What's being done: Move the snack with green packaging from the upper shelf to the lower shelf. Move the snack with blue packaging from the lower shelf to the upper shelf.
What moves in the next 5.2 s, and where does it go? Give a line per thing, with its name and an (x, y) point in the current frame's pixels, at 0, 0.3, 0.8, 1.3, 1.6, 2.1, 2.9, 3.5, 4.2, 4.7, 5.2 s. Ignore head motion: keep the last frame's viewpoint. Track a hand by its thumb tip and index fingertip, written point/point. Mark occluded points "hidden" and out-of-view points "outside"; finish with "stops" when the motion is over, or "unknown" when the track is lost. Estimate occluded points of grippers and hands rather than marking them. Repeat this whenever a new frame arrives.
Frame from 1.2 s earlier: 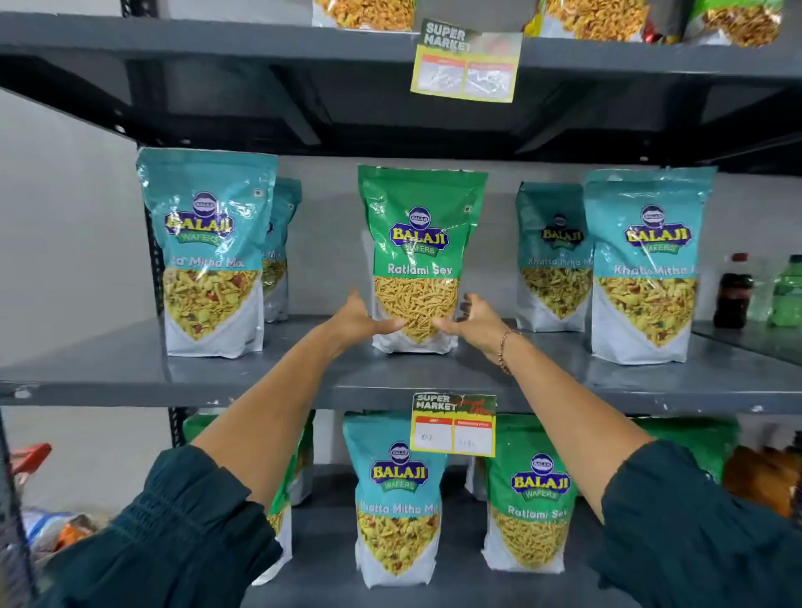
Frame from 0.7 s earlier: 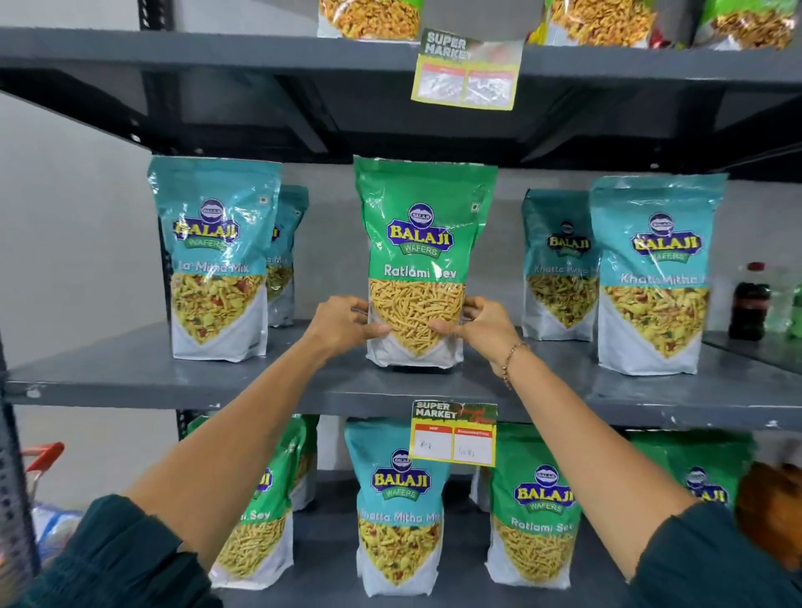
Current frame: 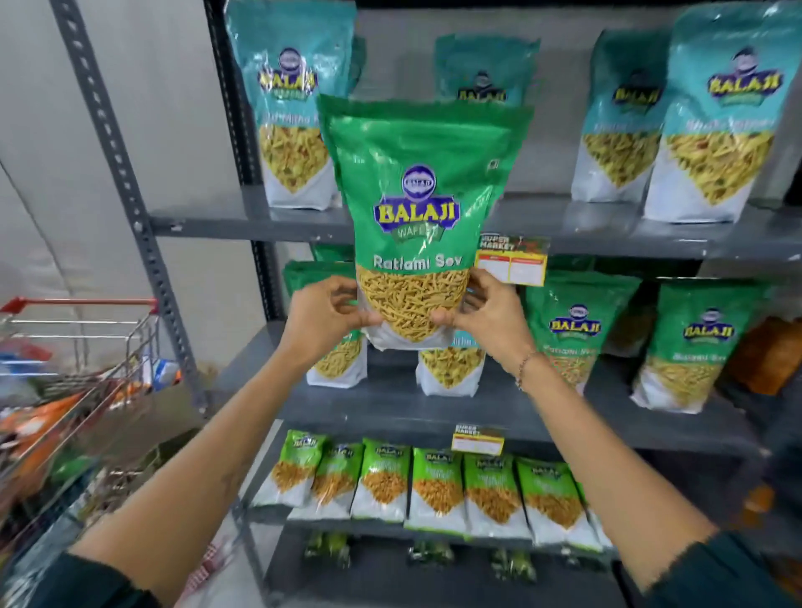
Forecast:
green Balaji Ratlami Sev pouch: (419, 223) (401, 321) (382, 349) stops
blue Balaji Khatta Mitha Mix pouch: (451, 351) (451, 351) (451, 351) (451, 351) (455, 325) (463, 330) (504, 357) (510, 202) (481, 115) (483, 128) (483, 130)
left hand: (388, 322)/(366, 295) (369, 383)/(350, 360) (363, 397)/(348, 379) (426, 410)/(422, 416) (458, 381)/(424, 358) (458, 372)/(433, 354) (488, 403)/(469, 374) (469, 308)/(433, 255) (473, 166)/(438, 151) (475, 176)/(442, 156) (478, 174)/(449, 157)
right hand: (425, 315)/(450, 278) (397, 388)/(422, 355) (391, 394)/(410, 366) (469, 385)/(475, 378) (471, 373)/(497, 354) (473, 373)/(485, 358) (511, 410)/(533, 400) (511, 313)/(539, 286) (497, 171)/(510, 154) (498, 176)/(511, 161) (500, 176)/(512, 160)

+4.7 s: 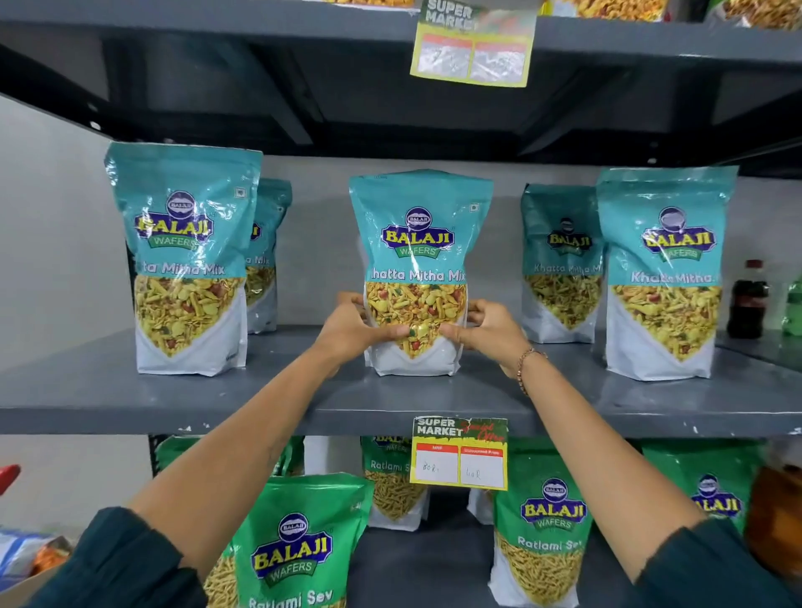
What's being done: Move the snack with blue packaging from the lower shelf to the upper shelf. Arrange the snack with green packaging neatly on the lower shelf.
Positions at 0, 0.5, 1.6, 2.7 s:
green Balaji Ratlami Sev pouch: (296, 560) (296, 560) (299, 551) (396, 508)
blue Balaji Khatta Mitha Mix pouch: (417, 272) (419, 273) (416, 307) (416, 307)
left hand: (409, 331)/(370, 304) (413, 329)/(379, 305) outside (385, 599)/(355, 568)
right hand: (437, 329)/(451, 311) (439, 329)/(452, 310) outside (412, 607)/(420, 562)

